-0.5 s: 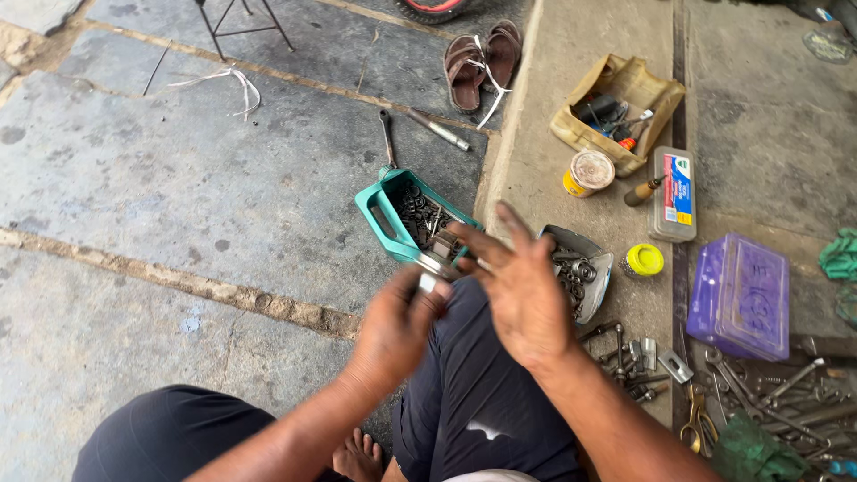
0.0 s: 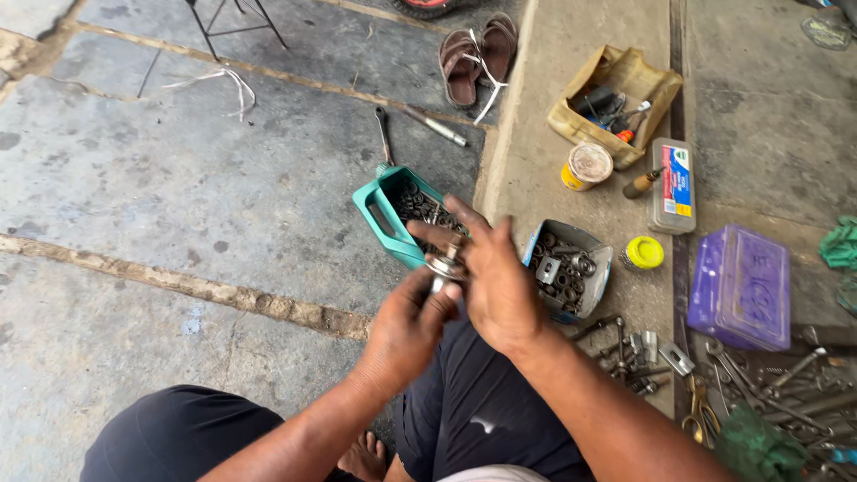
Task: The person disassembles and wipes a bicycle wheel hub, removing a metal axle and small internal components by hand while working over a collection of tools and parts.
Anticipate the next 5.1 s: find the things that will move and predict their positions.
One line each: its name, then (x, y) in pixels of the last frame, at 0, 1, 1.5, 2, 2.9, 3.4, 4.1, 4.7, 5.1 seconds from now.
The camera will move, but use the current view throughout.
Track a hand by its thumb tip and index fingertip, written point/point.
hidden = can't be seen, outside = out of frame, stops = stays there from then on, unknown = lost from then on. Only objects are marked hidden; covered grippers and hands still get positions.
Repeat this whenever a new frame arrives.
silver bicycle wheel hub with axle: (445, 268) (453, 281) stops
left hand: (457, 287)/(454, 279) (465, 301)/(461, 289) (466, 303)/(461, 289) (465, 300)/(460, 290) (467, 302)/(464, 293) (468, 304)/(463, 290) (470, 305)/(464, 293) (469, 308)/(462, 288) (466, 302)/(459, 287)
right hand: (524, 222)/(452, 203) (484, 261)/(461, 251) (476, 259)/(464, 249) (482, 261)/(459, 250) (482, 261)/(457, 248) (476, 265)/(461, 254) (474, 266)/(465, 253) (483, 276)/(465, 253) (530, 233)/(482, 257)

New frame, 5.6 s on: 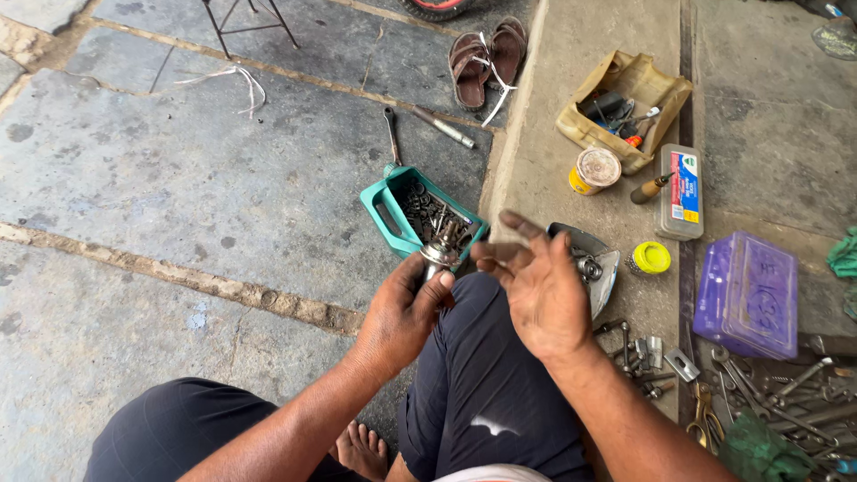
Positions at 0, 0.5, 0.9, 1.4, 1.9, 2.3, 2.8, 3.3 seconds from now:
silver bicycle wheel hub with axle: (438, 257) (437, 253) (433, 253) (457, 274) (461, 281) (464, 285) (469, 286) (387, 288)
left hand: (454, 281)/(448, 275) (450, 272)/(445, 272) (449, 272)/(444, 266) (467, 294)/(456, 274) (469, 303)/(455, 283) (461, 305)/(449, 286) (442, 308)/(453, 278) (399, 306)/(389, 287)
right hand: (566, 235)/(499, 210) (563, 229)/(502, 199) (557, 230)/(497, 206) (488, 250)/(473, 254) (492, 265)/(479, 251) (481, 289)/(480, 271) (487, 292)/(482, 284) (639, 318)/(657, 295)

